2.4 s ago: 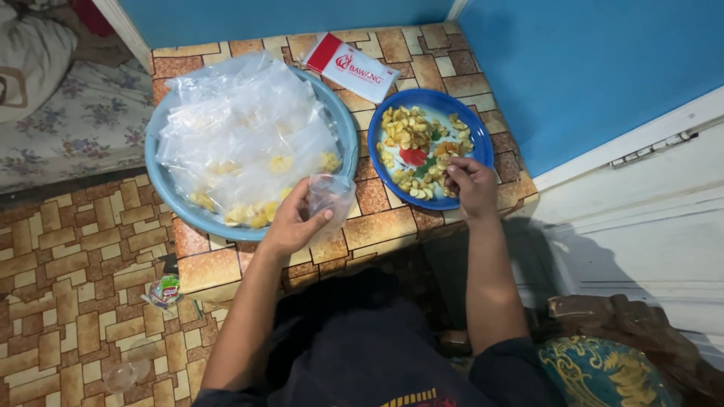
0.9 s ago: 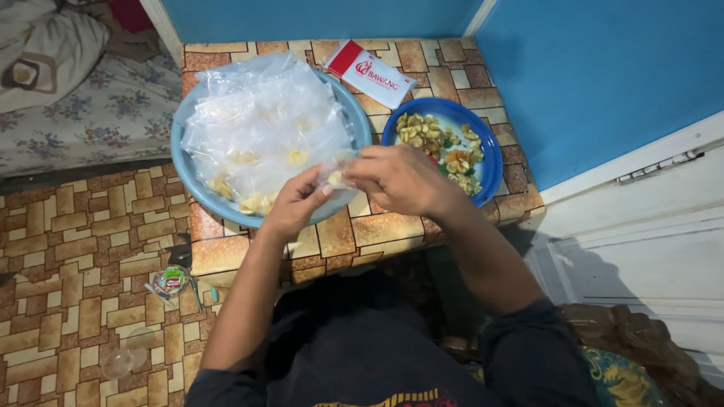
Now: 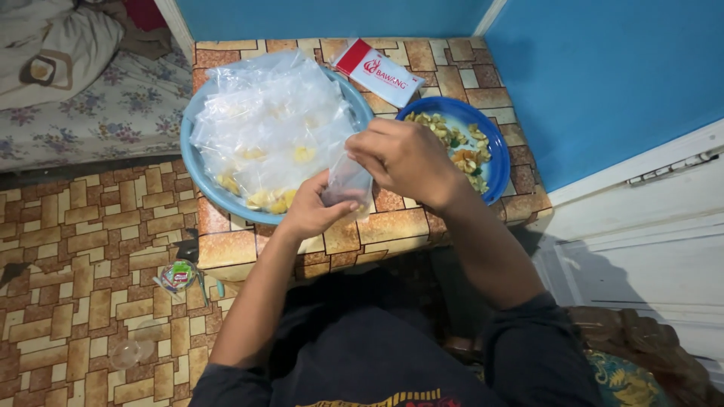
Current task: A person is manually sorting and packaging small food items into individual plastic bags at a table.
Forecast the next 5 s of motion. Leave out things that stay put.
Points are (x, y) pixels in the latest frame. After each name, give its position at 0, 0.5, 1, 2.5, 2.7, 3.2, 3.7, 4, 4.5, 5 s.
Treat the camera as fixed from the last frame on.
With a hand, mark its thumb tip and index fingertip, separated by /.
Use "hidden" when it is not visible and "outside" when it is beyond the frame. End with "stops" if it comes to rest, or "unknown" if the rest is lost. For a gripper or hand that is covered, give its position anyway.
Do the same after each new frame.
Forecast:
small clear plastic bag: (350, 183) (348, 179) (352, 178) (337, 194) (343, 189) (335, 200) (329, 212) (336, 209) stops
pinch of yellow chips: (359, 207) (350, 196) (345, 199) (330, 216) (338, 221) (334, 224) (329, 237) stops
left hand: (358, 204)/(356, 175) (350, 207)/(338, 166) (363, 204)/(346, 186) (316, 202)/(329, 189) (318, 199)/(336, 186) (313, 214)/(321, 190) (321, 234)/(313, 200) (323, 218)/(330, 203) stops
right hand: (352, 154)/(351, 154) (357, 141)/(348, 139) (357, 134)/(350, 131) (356, 154)/(332, 152) (361, 141)/(353, 129) (342, 174)/(333, 171) (331, 200)/(328, 198) (351, 168)/(345, 171) (337, 192)/(342, 188) (334, 194)/(336, 189)

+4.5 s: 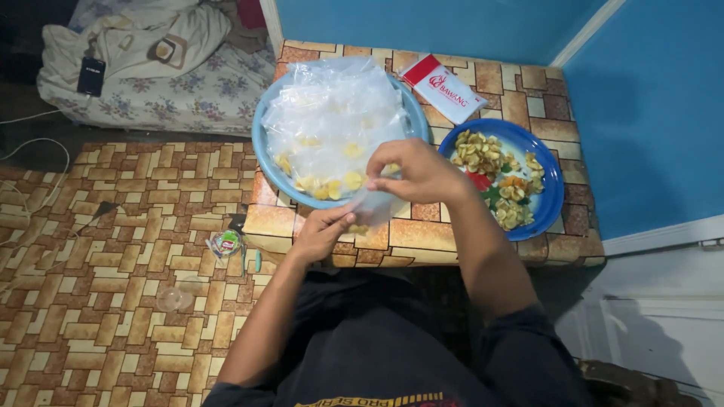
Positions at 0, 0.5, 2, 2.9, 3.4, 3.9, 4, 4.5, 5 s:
small clear plastic bag: (371, 209) (368, 208) (358, 175) (360, 176) (364, 171) (367, 165) (366, 167) (366, 186) (360, 170)
pinch of yellow chips: (359, 228) (359, 224) (367, 189) (365, 183) (370, 179) hidden hidden hidden (348, 185)
left hand: (356, 216)/(363, 206) (359, 212)/(366, 204) (346, 161)/(345, 148) (346, 163)/(347, 144) (353, 181)/(347, 143) (374, 170)/(362, 138) (352, 157)/(351, 131) (361, 189)/(372, 168) (338, 177)/(352, 162)
right hand: (368, 185)/(374, 182) (367, 187)/(369, 183) (378, 162)/(369, 154) (373, 170)/(376, 159) (377, 165)/(383, 158) (355, 172)/(376, 139) (353, 176)/(364, 141) (384, 139)/(379, 138) (430, 143)/(428, 145)

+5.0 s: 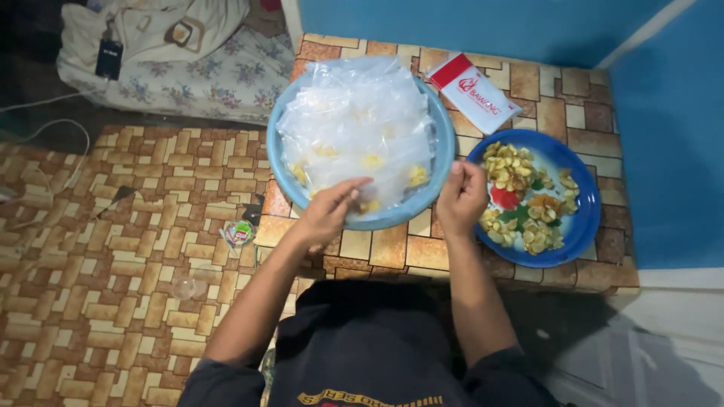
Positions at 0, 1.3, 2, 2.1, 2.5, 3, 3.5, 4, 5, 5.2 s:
small clear plastic bag: hidden hidden hidden hidden (532, 54) (465, 126) (370, 210) (370, 211) (390, 217) (384, 221)
left hand: (358, 197)/(374, 181) (488, 134)/(501, 114) (496, 102)/(507, 95) (498, 99)/(507, 100) (533, 40)/(537, 26) (446, 104)/(443, 91) (334, 197)/(346, 175) (340, 196)/(332, 180) (353, 202)/(352, 192) (350, 199)/(349, 203)
right hand: (460, 163)/(457, 165) (453, 239)/(449, 244) (455, 231)/(451, 228) (456, 231)/(451, 224) (462, 227)/(455, 221) (454, 230)/(469, 207) (391, 215)/(394, 210) (395, 207)/(398, 201) (431, 205)/(417, 216) (420, 209)/(415, 212)

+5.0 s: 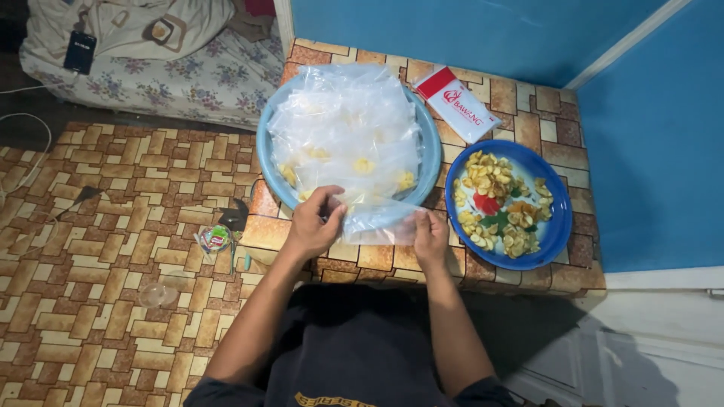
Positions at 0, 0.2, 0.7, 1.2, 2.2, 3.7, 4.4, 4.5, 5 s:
small clear plastic bag: (379, 224) (373, 228) (373, 224) (370, 221) (393, 226) (397, 239) (386, 241) (386, 247) (400, 256)
left hand: (344, 208)/(343, 198) (341, 205)/(339, 209) (337, 208)/(337, 192) (336, 204)/(336, 190) (402, 240)/(404, 236) (403, 232)/(403, 224) (371, 250)/(374, 199) (373, 244)/(374, 197) (383, 262)/(392, 204)
right hand: (418, 213)/(405, 223) (408, 216)/(403, 219) (411, 215)/(410, 216) (400, 227)/(413, 201) (406, 232)/(406, 239) (388, 252)/(396, 233) (400, 244)/(412, 244) (404, 242)/(412, 242) (425, 239)/(427, 242)

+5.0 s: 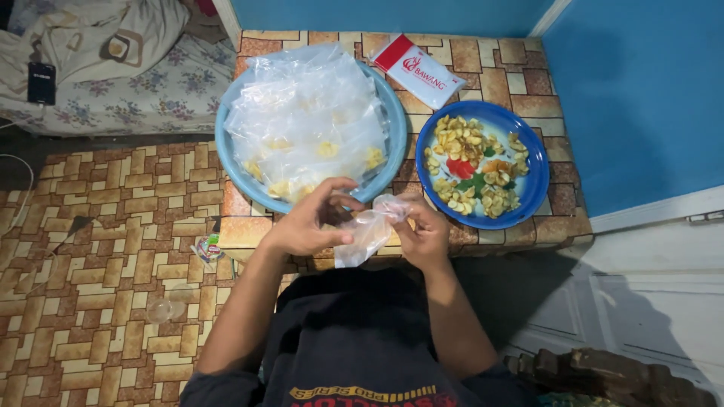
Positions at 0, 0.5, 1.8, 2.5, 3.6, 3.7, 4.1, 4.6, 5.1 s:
small clear plastic bag: (366, 232) (372, 209) (359, 207) (376, 210) (352, 199) (350, 198) (346, 197) (358, 215) (347, 203)
left hand: (352, 241)/(354, 182) (342, 212)/(347, 187) (315, 185)/(317, 166) (349, 194)/(373, 182) (317, 191)/(296, 149) (313, 186)/(294, 148) (298, 183)/(276, 147) (360, 235)/(371, 179) (364, 216)/(344, 164)
right hand: (387, 211)/(390, 214) (398, 224)/(408, 217) (381, 232)/(391, 198) (370, 228)/(379, 194) (383, 228)/(391, 182) (382, 227)/(390, 183) (372, 220)/(384, 183) (368, 214)/(355, 225) (478, 195)/(472, 182)

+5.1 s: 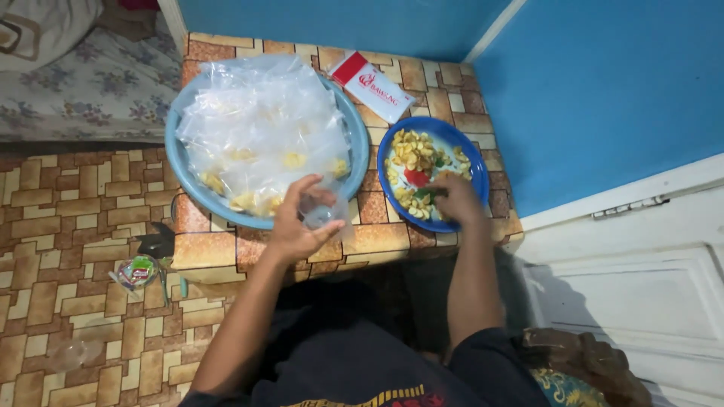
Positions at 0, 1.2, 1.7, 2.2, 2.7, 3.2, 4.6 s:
small clear plastic bag: (325, 210) (343, 206) (329, 220) (335, 211) (352, 211) (352, 211) (341, 211)
pinch of yellow chips: hidden (424, 172) (348, 193) hidden hidden hidden hidden
left hand: (341, 223)/(320, 172) (330, 208)/(330, 205) (335, 204)/(330, 204) (335, 201)/(332, 200) (342, 214)/(333, 221) (341, 219)/(331, 220) (331, 216)/(322, 218)
right hand: (436, 200)/(431, 188) (431, 179)/(430, 169) (356, 192)/(356, 192) (370, 180)/(361, 183) (419, 191)/(414, 184) (409, 195)/(408, 195) (408, 180)/(411, 179)

